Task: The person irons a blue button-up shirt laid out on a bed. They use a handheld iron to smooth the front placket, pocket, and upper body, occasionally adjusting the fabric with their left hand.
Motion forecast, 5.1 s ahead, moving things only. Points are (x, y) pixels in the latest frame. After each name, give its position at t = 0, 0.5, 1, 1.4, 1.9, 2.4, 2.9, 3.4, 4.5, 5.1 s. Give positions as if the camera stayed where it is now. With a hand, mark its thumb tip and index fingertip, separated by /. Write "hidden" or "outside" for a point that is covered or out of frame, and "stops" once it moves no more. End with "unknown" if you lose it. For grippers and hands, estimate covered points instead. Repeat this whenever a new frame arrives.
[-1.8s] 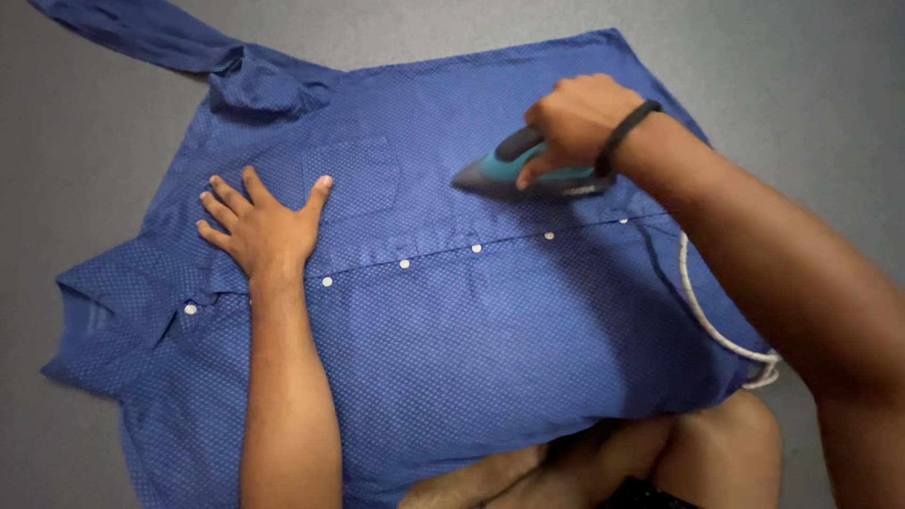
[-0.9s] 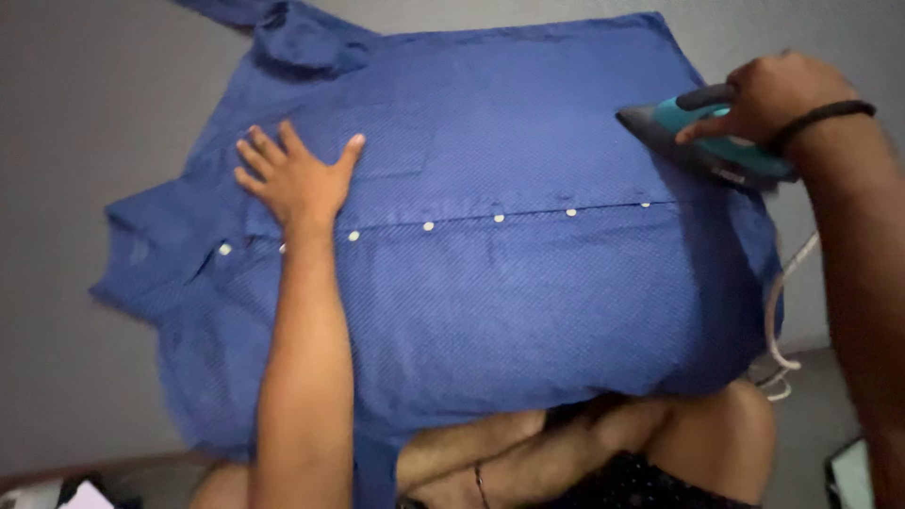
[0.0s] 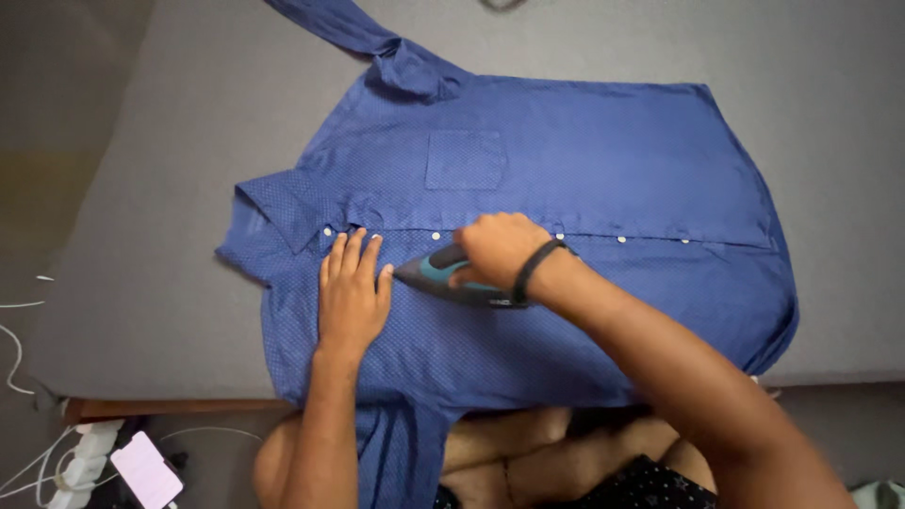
teal and gray iron: (467, 277) (594, 284) (745, 300) (550, 313) (537, 307) (738, 322) (778, 330) (718, 324) (571, 314) (571, 314)
left hand: (389, 268)/(375, 237) (392, 268)/(377, 239) (393, 270)/(378, 244) (409, 291)/(401, 268) (408, 297)/(403, 274) (413, 300)/(404, 276) (412, 299)/(402, 276) (416, 297)/(404, 272) (345, 230)/(339, 212) (334, 218)/(324, 205)
right hand: (453, 286)/(468, 253) (588, 292)/(606, 264) (740, 297)/(766, 277) (551, 302)/(556, 255) (536, 305)/(544, 281) (744, 296)/(764, 286) (789, 308)/(818, 305) (723, 311)/(726, 283) (755, 238)/(756, 243) (774, 243)/(790, 216)

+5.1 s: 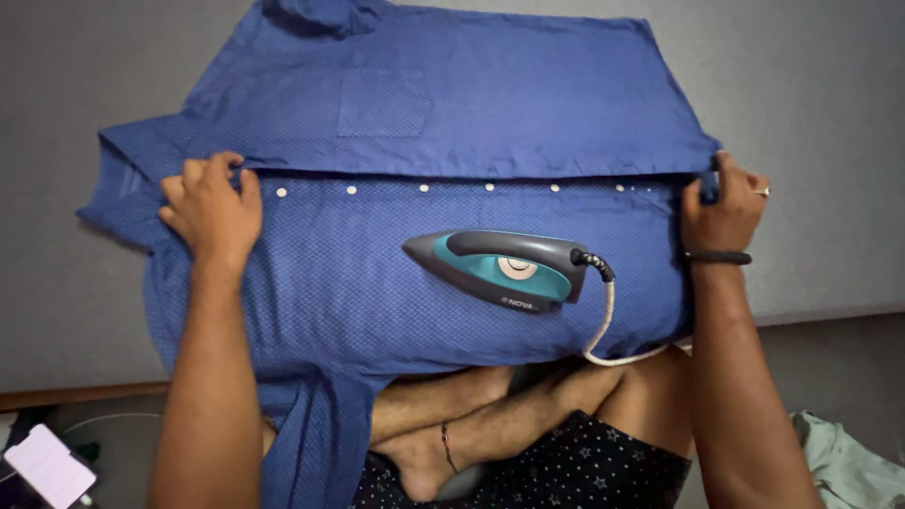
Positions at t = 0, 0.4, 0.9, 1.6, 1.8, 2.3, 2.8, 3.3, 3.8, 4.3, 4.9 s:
teal and gray iron: (502, 269) (502, 269) (502, 269) (502, 269) (502, 269) (479, 254) (333, 168) (330, 177) (338, 193) (335, 207) (305, 204)
left hand: (249, 174)/(235, 159) (225, 182)/(225, 175) (211, 175)/(218, 177) (217, 175)/(225, 178) (211, 170)/(219, 170) (228, 159)/(175, 145) (216, 156)/(184, 154) (259, 213)/(244, 184) (240, 197)/(223, 184) (235, 170)/(226, 174) (239, 174)/(228, 176)
right hand: (704, 185)/(719, 157) (719, 184)/(720, 169) (719, 183)/(714, 169) (720, 183)/(710, 177) (724, 181)/(719, 167) (496, 239)/(493, 210) (351, 156)/(327, 106) (332, 158)/(318, 118) (326, 174)/(309, 133) (315, 180)/(310, 146) (285, 173)/(299, 146)

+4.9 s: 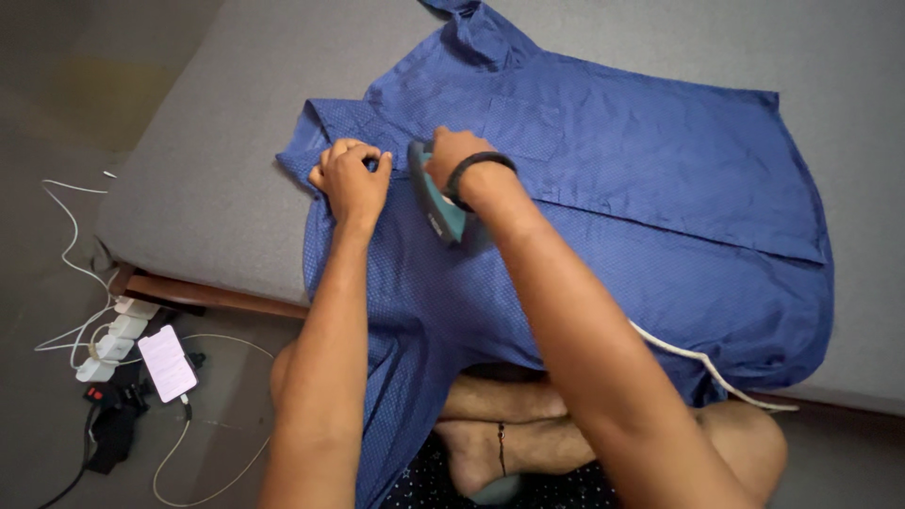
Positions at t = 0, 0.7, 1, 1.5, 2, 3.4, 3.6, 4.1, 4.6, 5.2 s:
teal and gray iron: (441, 189) (425, 199) (419, 206) (418, 208) (414, 209) (412, 212) (410, 209) (410, 205) (495, 207) (469, 153)
left hand: (389, 158)/(380, 158) (392, 160)/(386, 160) (389, 155)/(382, 158) (390, 154)/(382, 154) (388, 156)/(381, 153) (386, 158)/(378, 153) (386, 158)/(377, 153) (386, 157)/(378, 153) (386, 161)/(372, 163) (393, 167)/(393, 140)
right hand: (428, 162)/(443, 144) (407, 151)/(419, 147) (401, 154)/(419, 151) (402, 153)/(417, 152) (394, 155)/(416, 156) (394, 156)/(415, 155) (390, 159)/(414, 153) (392, 172)/(413, 159) (478, 178)/(473, 155) (454, 155)/(476, 123)

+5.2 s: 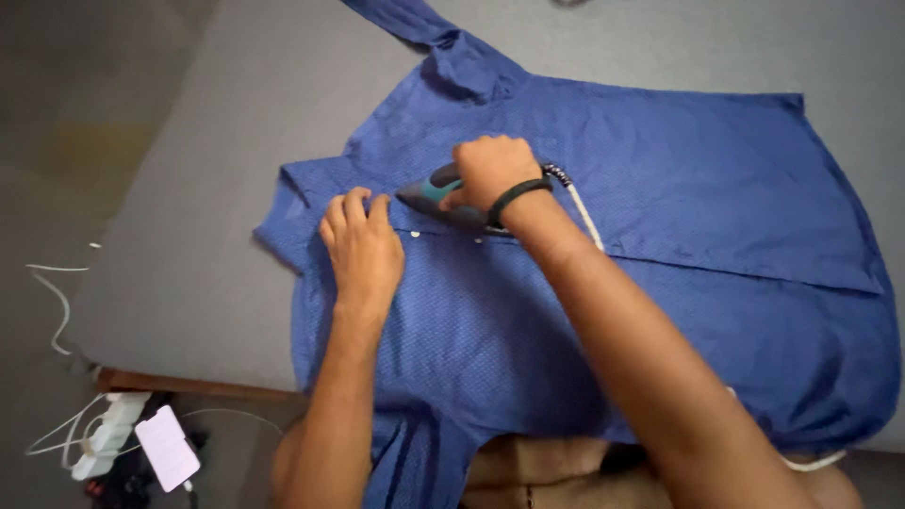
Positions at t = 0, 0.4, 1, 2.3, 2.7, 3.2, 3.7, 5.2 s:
teal and gray iron: (464, 197) (485, 173) (498, 152) (629, 125) (772, 132) (762, 141) (676, 181) (822, 183)
left hand: (386, 227)/(382, 200) (422, 144)/(410, 119) (454, 172)/(424, 137) (550, 149)/(541, 109) (549, 148)/(540, 106) (547, 149)/(538, 107) (549, 145)/(540, 108) (550, 153)/(530, 109)
right hand: (448, 208)/(467, 171) (455, 181)/(459, 153) (470, 153)/(475, 125) (606, 108)/(644, 80) (744, 113)/(802, 90) (730, 133)/(763, 98) (650, 182)/(660, 143) (794, 171)/(854, 148)

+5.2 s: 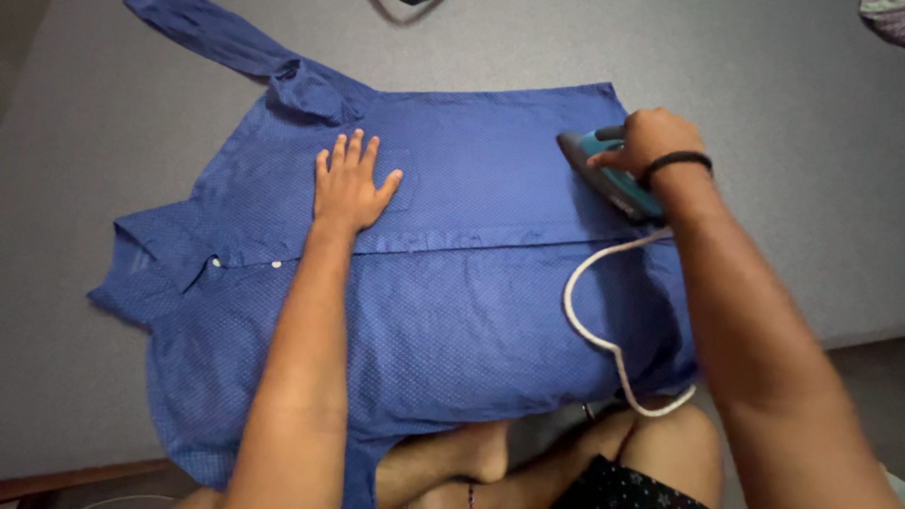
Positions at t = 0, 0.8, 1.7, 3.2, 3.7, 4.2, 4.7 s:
teal and gray iron: (614, 173) (641, 167) (450, 171) (486, 200) (631, 187) (628, 182) (544, 254)
left hand: (398, 175)/(372, 136) (404, 183)/(370, 141) (401, 185)/(369, 141) (391, 177)/(372, 138) (399, 182)/(370, 141) (332, 225)/(291, 196) (318, 229)/(281, 199)
right hand: (592, 166)/(628, 143) (621, 145)/(658, 131) (428, 171)/(433, 141) (458, 206)/(472, 173) (607, 180)/(634, 160) (605, 177)/(643, 155) (519, 258)/(532, 218)

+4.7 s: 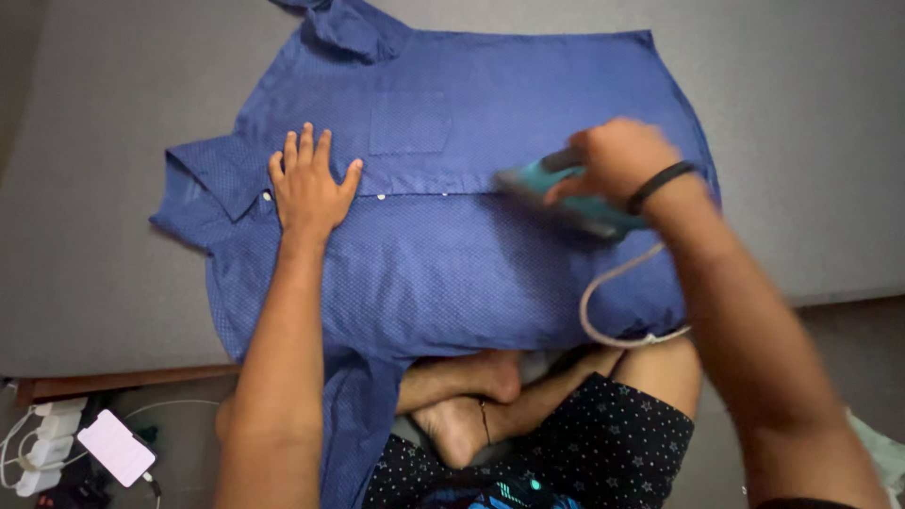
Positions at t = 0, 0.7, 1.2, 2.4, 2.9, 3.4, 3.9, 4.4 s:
teal and gray iron: (577, 198) (557, 216) (676, 212) (664, 253) (709, 257) (477, 281) (702, 274) (518, 166)
right hand: (553, 200)/(568, 161) (543, 225)/(562, 189) (658, 217)/(687, 184) (655, 243)/(665, 222) (710, 246)/(735, 233) (477, 282)/(495, 261) (695, 253)/(712, 245) (511, 147)/(518, 123)

